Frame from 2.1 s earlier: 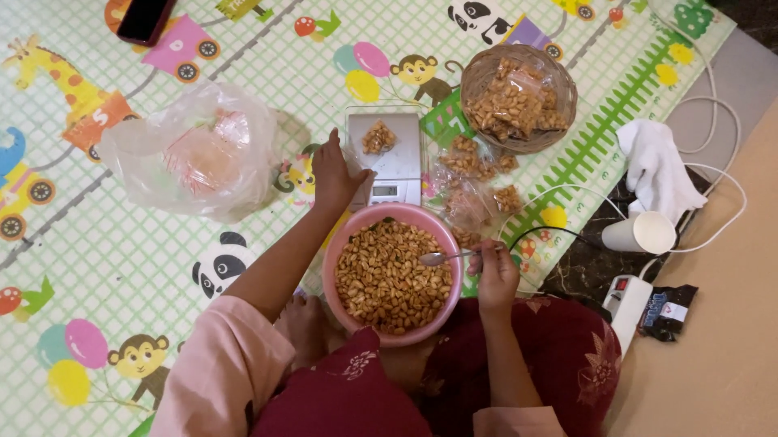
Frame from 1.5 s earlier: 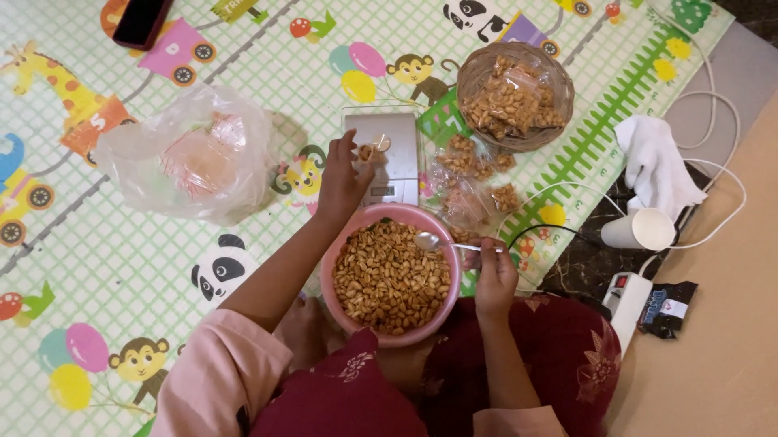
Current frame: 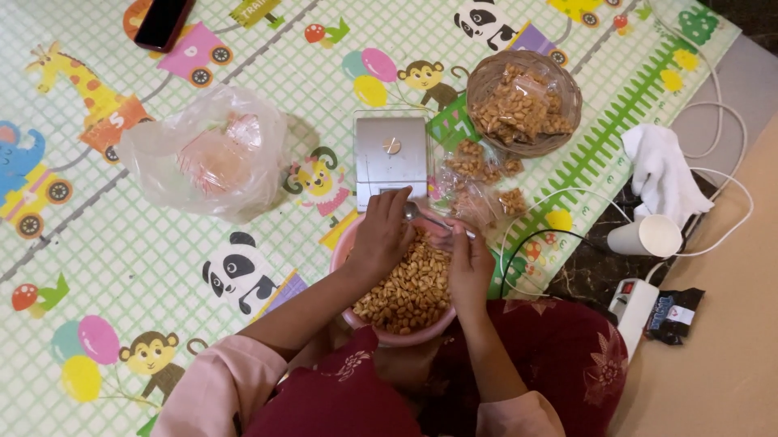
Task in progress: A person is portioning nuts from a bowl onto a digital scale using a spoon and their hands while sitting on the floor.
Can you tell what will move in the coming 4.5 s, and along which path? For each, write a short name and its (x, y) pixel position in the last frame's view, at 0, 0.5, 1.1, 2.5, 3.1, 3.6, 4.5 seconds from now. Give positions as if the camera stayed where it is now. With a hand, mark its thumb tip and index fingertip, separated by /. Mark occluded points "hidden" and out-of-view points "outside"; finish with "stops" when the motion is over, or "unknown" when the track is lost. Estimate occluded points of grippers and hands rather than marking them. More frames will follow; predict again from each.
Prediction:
metal spoon: (428, 218) (448, 226) (437, 259) (441, 268) (421, 249) stops
small clear bag of nuts: (408, 218) (409, 209) (397, 144) (395, 145) (391, 145) (439, 240) (403, 297)
left hand: (405, 225)/(410, 187) (406, 218)/(404, 176) (399, 150)/(390, 116) (372, 184)/(340, 153) (372, 154)/(369, 157) (423, 223)/(428, 220) (409, 296)/(408, 287)
right hand: (463, 229)/(449, 221) (501, 235)/(485, 229) (479, 258)/(464, 254) (477, 256)/(462, 259) (463, 260)/(459, 253) (441, 269)/(470, 237) (411, 292)/(410, 282)

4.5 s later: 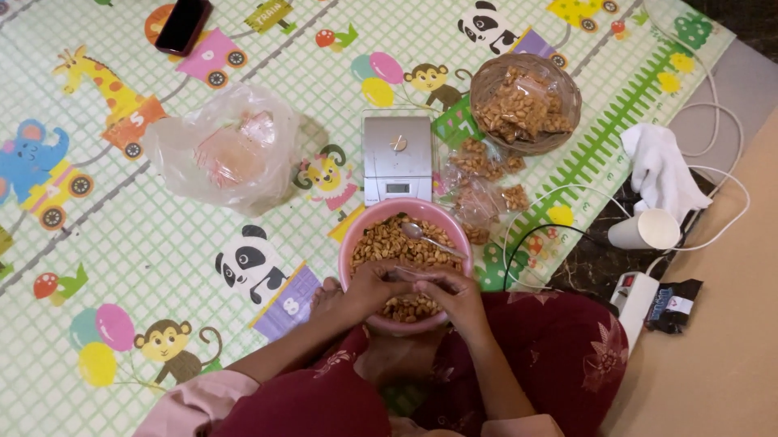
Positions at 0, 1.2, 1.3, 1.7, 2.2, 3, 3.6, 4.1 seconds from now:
small clear bag of nuts: (411, 289) (416, 299) (418, 298) (422, 299) (423, 301) (426, 304) (425, 305) (437, 299)
left hand: (416, 288)/(416, 280) (423, 295)/(425, 290) (426, 298)/(430, 291) (422, 287)/(430, 288) (425, 294)/(431, 294) (425, 294)/(426, 300) (428, 294)/(431, 299) (432, 297)/(434, 281)
right hand: (419, 284)/(418, 275) (434, 283)/(434, 278) (439, 279)/(438, 280) (426, 284)/(428, 273) (429, 282)/(427, 272) (430, 281)/(427, 277) (428, 278)/(430, 279) (459, 284)/(460, 276)

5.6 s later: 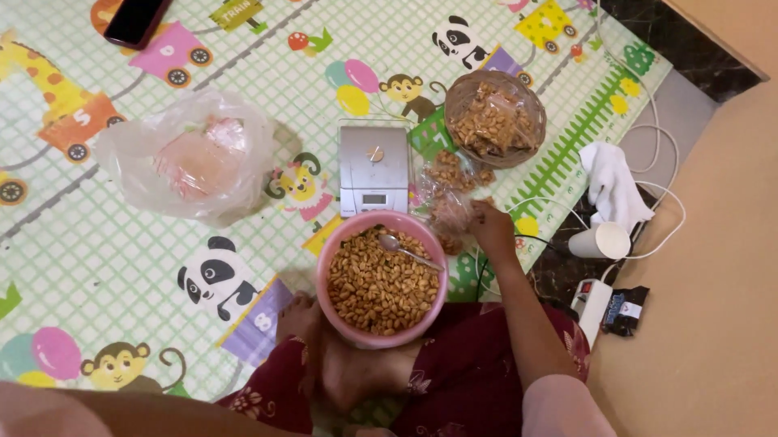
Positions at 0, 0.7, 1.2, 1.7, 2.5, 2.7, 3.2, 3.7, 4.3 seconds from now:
small clear bag of nuts: (457, 214) (398, 256) (386, 278) (391, 263) (411, 273) (413, 278) (390, 246) (360, 228) (339, 223)
left hand: (321, 312)/(321, 305) (407, 276)/(392, 269) (383, 281)/(385, 280) (390, 275)/(389, 257) (404, 298)/(420, 250) (417, 297)/(423, 260) (395, 258)/(393, 231) (363, 235)/(355, 204) (340, 236)/(332, 207)
right hand: (473, 221)/(472, 206) (402, 281)/(406, 276) (386, 290)/(391, 293) (406, 284)/(405, 285) (417, 269)/(413, 262) (421, 274)/(413, 269) (447, 250)/(450, 238) (425, 281)/(428, 276) (425, 240)/(425, 235)

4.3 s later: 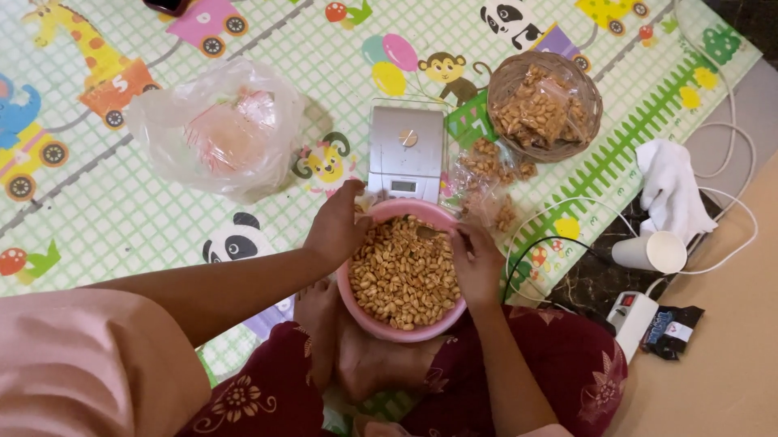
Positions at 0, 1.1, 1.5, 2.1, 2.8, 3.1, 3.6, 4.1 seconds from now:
metal spoon: (440, 235) (410, 242) (451, 239) (441, 253) (509, 230) (493, 233) (481, 227) (477, 241)
small clear bag of nuts: (366, 204) (372, 209) (390, 237) (406, 250) (406, 219) (409, 153) (417, 144) (408, 148)
left hand: (366, 218)/(360, 186) (368, 228)/(367, 186) (385, 252)/(393, 208) (396, 274)/(406, 220) (399, 232)/(403, 202) (404, 176)/(404, 146) (401, 162)/(395, 142) (372, 176)/(370, 143)
right hand: (457, 231)/(457, 226) (442, 236)/(431, 237) (495, 224)/(481, 230) (466, 253)/(470, 249) (555, 242)/(537, 241) (533, 231)/(521, 232) (513, 226)/(500, 230) (505, 228)/(493, 235)

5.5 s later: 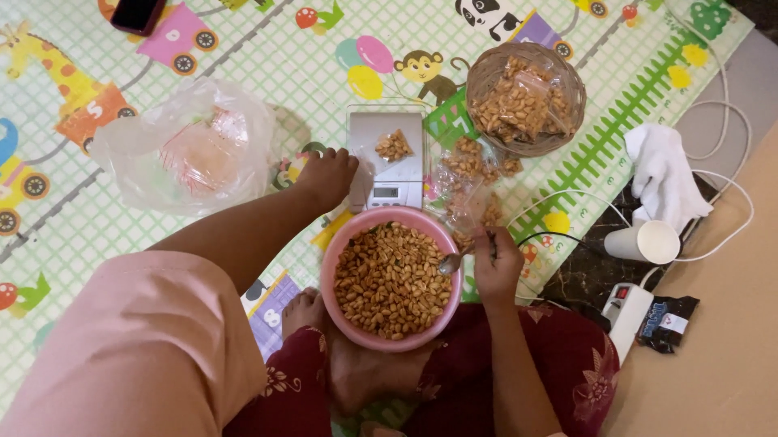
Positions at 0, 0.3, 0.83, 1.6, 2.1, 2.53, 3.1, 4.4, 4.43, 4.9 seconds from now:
metal spoon: (461, 255) (460, 254) (458, 253) (440, 230) (401, 240) (416, 245) (437, 245) (458, 228) stops
small clear bag of nuts: (390, 147) (390, 147) (390, 147) (378, 133) (378, 163) (374, 194) (404, 232) (392, 136) stops
left hand: (343, 190)/(345, 162) (355, 184)/(353, 141) (365, 182)/(356, 131) (373, 144)/(369, 124) (378, 186)/(380, 149) (369, 214)/(376, 170) (392, 247)/(412, 200) (372, 158)/(365, 118) (371, 160)/(364, 118) (346, 180)/(336, 136)
right hand: (478, 225)/(473, 239) (478, 224)/(471, 239) (474, 226)/(468, 239) (466, 228)/(456, 224) (421, 243)/(413, 242) (454, 239)/(444, 241) (469, 259)/(462, 258) (499, 241)/(487, 235) stops

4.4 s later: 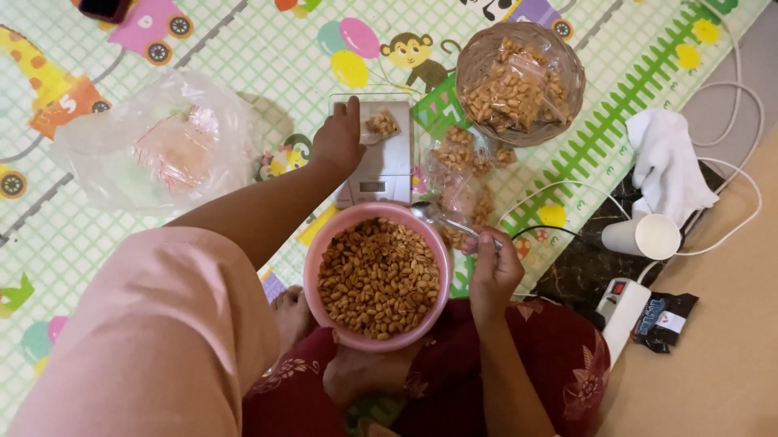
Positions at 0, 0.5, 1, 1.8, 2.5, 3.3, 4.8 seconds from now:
metal spoon: (447, 221) (445, 225) (444, 237) (443, 240) (439, 240) (417, 237) hidden
small clear bag of nuts: (379, 124) (380, 130) (380, 130) (380, 130) (380, 130) (379, 126) (405, 259)
left hand: (360, 149)/(351, 105) (335, 170)/(323, 124) (301, 202)/(287, 156) (302, 205)/(289, 161) (310, 198)/(294, 155) (359, 140)/(343, 130) (395, 272)/(399, 236)
right hand: (489, 235)/(477, 228) (486, 233)/(474, 228) (486, 231)/(470, 232) (485, 231)/(470, 234) (479, 230)/(466, 234) (445, 237)/(442, 229) (408, 265)/(407, 254)

